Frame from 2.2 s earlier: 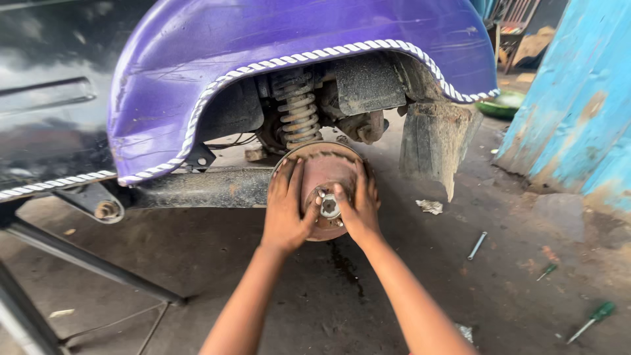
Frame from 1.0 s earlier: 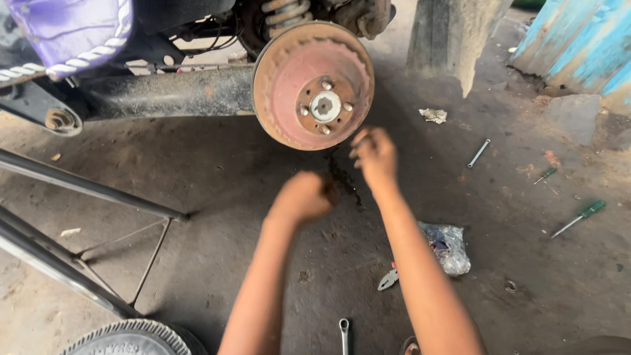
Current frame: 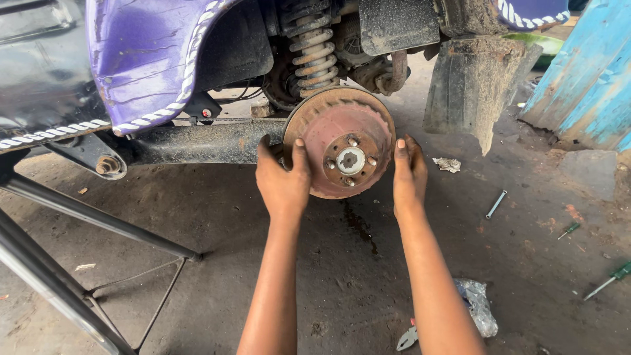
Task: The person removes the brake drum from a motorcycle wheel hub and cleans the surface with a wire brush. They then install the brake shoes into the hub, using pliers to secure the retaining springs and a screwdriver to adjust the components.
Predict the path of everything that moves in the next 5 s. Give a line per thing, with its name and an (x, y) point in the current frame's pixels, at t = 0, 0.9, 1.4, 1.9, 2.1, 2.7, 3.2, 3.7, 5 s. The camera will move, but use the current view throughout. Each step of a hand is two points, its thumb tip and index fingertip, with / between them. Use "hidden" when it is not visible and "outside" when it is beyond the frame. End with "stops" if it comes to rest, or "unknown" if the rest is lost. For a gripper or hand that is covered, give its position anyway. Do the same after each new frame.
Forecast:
rusty brake drum: (340, 143) (337, 132) (335, 138) (323, 131) (334, 127) (355, 143) (346, 146) (327, 148) (333, 140)
red-handled pliers: (410, 335) (410, 335) (410, 335) (410, 335) (410, 335) (445, 345) outside hidden hidden
left hand: (299, 140)/(267, 136) (324, 125)/(305, 104) (332, 132)/(299, 109) (334, 172)/(290, 140) (317, 167)/(296, 145) (301, 130)/(308, 127) (282, 140)/(288, 138) (264, 164)/(268, 144) (231, 174)/(249, 162)
right hand: (403, 142)/(406, 136) (387, 146)/(400, 125) (362, 152)/(382, 117) (350, 148)/(358, 114) (407, 241)/(390, 217) (440, 342)/(437, 332) (398, 337)/(397, 338) (370, 210)/(364, 152) (417, 195)/(463, 193)

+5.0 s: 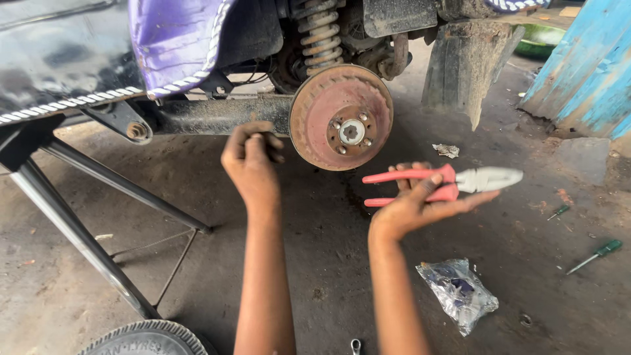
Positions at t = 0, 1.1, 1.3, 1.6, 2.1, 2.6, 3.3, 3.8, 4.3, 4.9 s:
red-handled pliers: (442, 184) (386, 207) (343, 214) (329, 223) (347, 220) (330, 197) (315, 176) (365, 219) (360, 193) (365, 187)
left hand: (251, 136)/(268, 126) (311, 163)/(311, 175) (354, 198)/(360, 212) (306, 202)/(301, 187) (193, 214)/(192, 204) (202, 215)/(204, 207) (213, 215)/(214, 208) (222, 210)/(226, 204) (238, 209)/(242, 203) (239, 213)/(243, 207)
right hand: (417, 164)/(459, 165) (375, 214)/(405, 177) (353, 244)/(365, 211) (336, 238)/(344, 221) (356, 197)/(369, 194) (345, 201)/(359, 195) (325, 189)/(334, 189) (354, 200)/(353, 196) (356, 201)/(354, 207) (355, 194)/(355, 199)

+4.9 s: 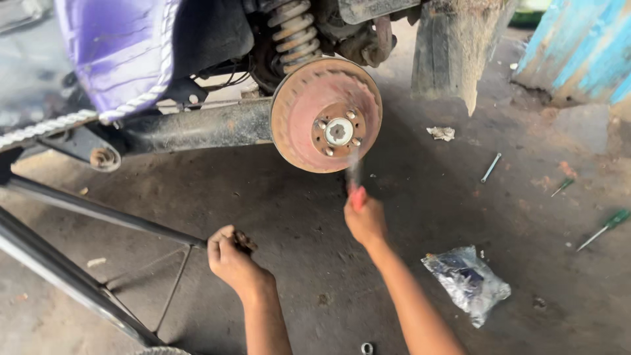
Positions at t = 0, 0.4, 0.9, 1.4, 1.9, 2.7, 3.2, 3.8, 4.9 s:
rusty brake drum: (326, 115) (326, 115) (326, 115) (326, 115) (326, 115) (328, 121) (327, 116) (330, 164) (274, 259)
red-handled pliers: (356, 189) (356, 193) (350, 197) (341, 155) (381, 155) (382, 300) stops
left hand: (228, 233)/(231, 227) (234, 225)/(240, 218) (240, 226)/(249, 220) (273, 221)/(279, 220) (278, 220)/(283, 222) (310, 114)/(306, 88) (320, 121)/(294, 99) (314, 224)/(315, 215) (252, 277)/(270, 254)
right hand: (349, 196)/(349, 200) (353, 204)/(352, 201) (346, 203)/(342, 206) (335, 179)/(332, 189) (348, 161)/(349, 173) (392, 190)/(393, 188) (375, 121)/(383, 109) (279, 197)/(292, 167) (328, 222)/(324, 229)

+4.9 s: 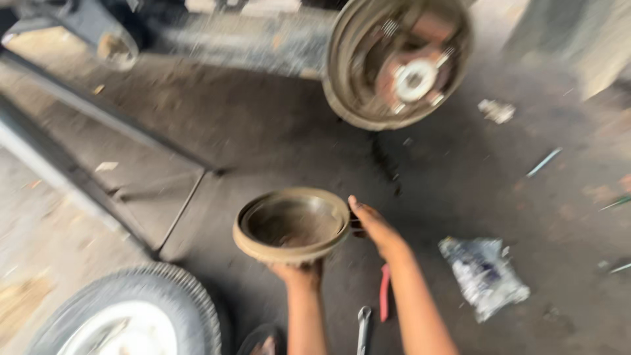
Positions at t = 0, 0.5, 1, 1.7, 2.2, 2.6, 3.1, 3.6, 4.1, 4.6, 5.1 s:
rusty brake drum: (293, 226) (293, 230) (290, 236) (272, 270) stops
four-stud wheel hub: (415, 80) (415, 80) (415, 80) (415, 80) (407, 103) (407, 104) (397, 110) (412, 106) stops
left hand: (264, 237)/(286, 216) (250, 223)/(262, 214) (229, 252)/(241, 246) (289, 170)/(290, 163) (377, 113)/(373, 86) (373, 96)/(363, 90) (385, 206)/(394, 202) (352, 88)/(331, 91) (346, 91)/(334, 107) (351, 88)/(331, 91) (354, 80)/(334, 92)
right hand: (357, 196)/(348, 201) (326, 235)/(322, 232) (320, 236)/(321, 229) (346, 218)/(346, 227) (417, 103)/(427, 64) (427, 97)/(433, 70) (368, 130)/(369, 103) (441, 92)/(453, 94) (447, 104)/(443, 102) (438, 98)/(441, 111) (442, 106)/(441, 111)

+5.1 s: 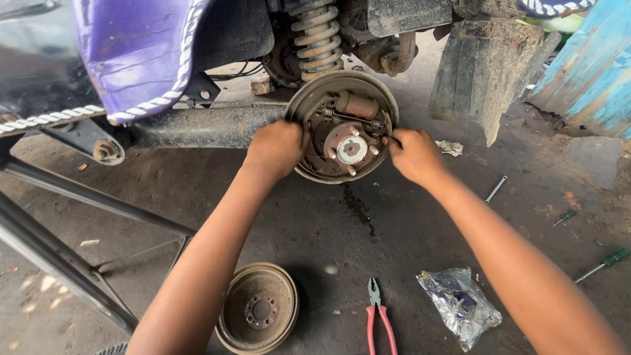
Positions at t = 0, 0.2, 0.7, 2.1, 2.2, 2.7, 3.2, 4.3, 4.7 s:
left hand: (308, 129)/(294, 140) (306, 129)/(294, 141) (308, 134)/(295, 134) (302, 152)/(293, 134) (299, 148)/(300, 118) (303, 154)/(295, 129) (309, 144)/(294, 142) (307, 122)/(298, 114) (306, 125)/(298, 122)
right hand: (387, 141)/(389, 145) (388, 138)/(389, 141) (384, 139)/(387, 141) (384, 146)/(391, 142) (382, 147)/(390, 139) (382, 169)/(376, 164) (396, 153)/(399, 164) (383, 141)/(387, 144) (385, 143)/(384, 154)

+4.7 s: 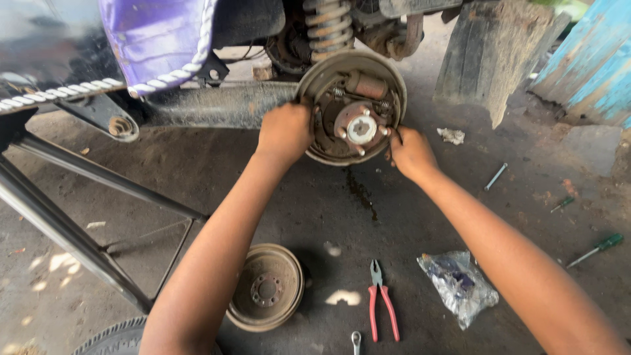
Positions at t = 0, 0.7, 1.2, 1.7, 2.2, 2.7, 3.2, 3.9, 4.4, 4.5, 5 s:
left hand: (311, 113)/(304, 111) (317, 147)/(302, 147) (334, 142)/(312, 128) (319, 134)/(308, 111) (334, 126)/(323, 86) (317, 133)/(334, 79) (318, 123)/(337, 82) (336, 110)/(343, 89) (347, 118)/(346, 91) (345, 120)/(345, 93) (335, 114)/(346, 89)
right hand: (388, 133)/(386, 144) (393, 124)/(402, 125) (386, 125)/(391, 132) (404, 115)/(408, 102) (401, 110)/(402, 104) (386, 112)/(374, 83) (385, 110)/(383, 85) (382, 114)/(392, 94) (401, 107)/(383, 89) (401, 116)/(384, 94) (396, 119)/(395, 94)

